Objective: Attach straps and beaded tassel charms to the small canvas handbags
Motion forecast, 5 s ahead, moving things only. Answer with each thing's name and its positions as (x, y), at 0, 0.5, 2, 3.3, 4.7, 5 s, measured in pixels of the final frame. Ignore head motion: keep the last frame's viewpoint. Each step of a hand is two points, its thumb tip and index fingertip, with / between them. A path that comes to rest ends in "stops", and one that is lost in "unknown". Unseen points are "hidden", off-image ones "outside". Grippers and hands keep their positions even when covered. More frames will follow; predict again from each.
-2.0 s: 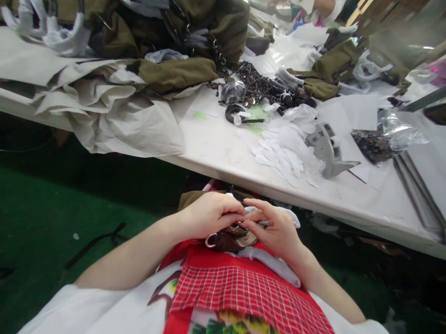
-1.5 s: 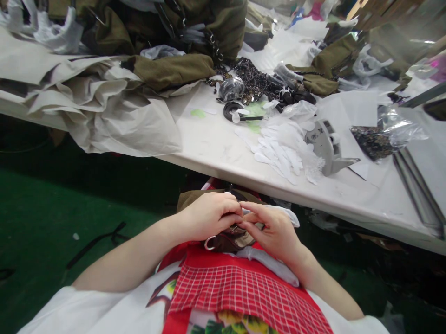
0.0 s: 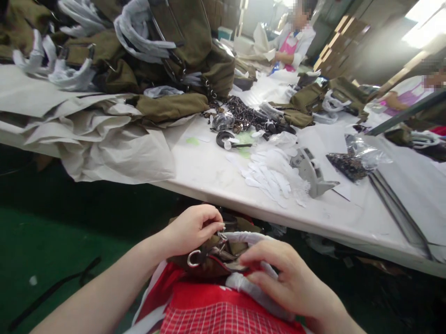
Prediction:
olive canvas handbag with white-wrapped handles: (220, 255) (228, 246) (226, 215) stops
dark beaded tassel charm: hidden hidden hidden (245, 228) (236, 246) (232, 242)
right hand: (250, 270)/(239, 260) (263, 260)/(247, 248) (238, 124)/(240, 129) (261, 234)/(255, 240) (248, 230)/(241, 216) (244, 228)/(239, 230)

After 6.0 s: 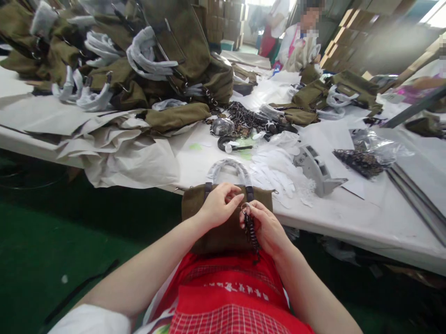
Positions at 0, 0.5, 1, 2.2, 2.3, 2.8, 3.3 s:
olive canvas handbag with white-wrapped handles: (224, 225) (227, 218) (224, 221) (229, 241) (228, 243) (228, 258) (225, 246)
dark beaded tassel charm: (251, 229) (249, 214) (248, 211) hidden hidden hidden hidden
left hand: (243, 196)/(242, 195) (255, 175)/(245, 176) (246, 188)/(241, 193) (170, 229)/(170, 239) (178, 207)/(178, 217) (193, 217)/(197, 221) (150, 254)/(158, 233)
right hand: (249, 207)/(249, 214) (249, 194)/(249, 199) (246, 192)/(245, 195) (250, 261)/(241, 264) (247, 268)/(238, 271) (239, 286)/(228, 292) (242, 270)/(231, 275)

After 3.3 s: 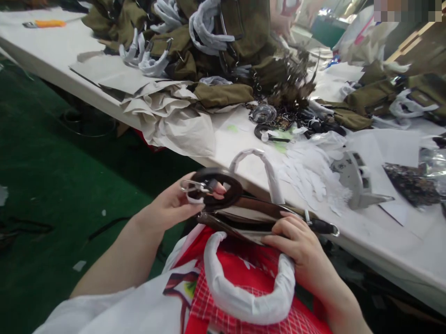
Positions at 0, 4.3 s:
olive canvas handbag with white-wrapped handles: (251, 223) (247, 191)
right hand: (271, 245)/(261, 246) (259, 134)/(257, 133)

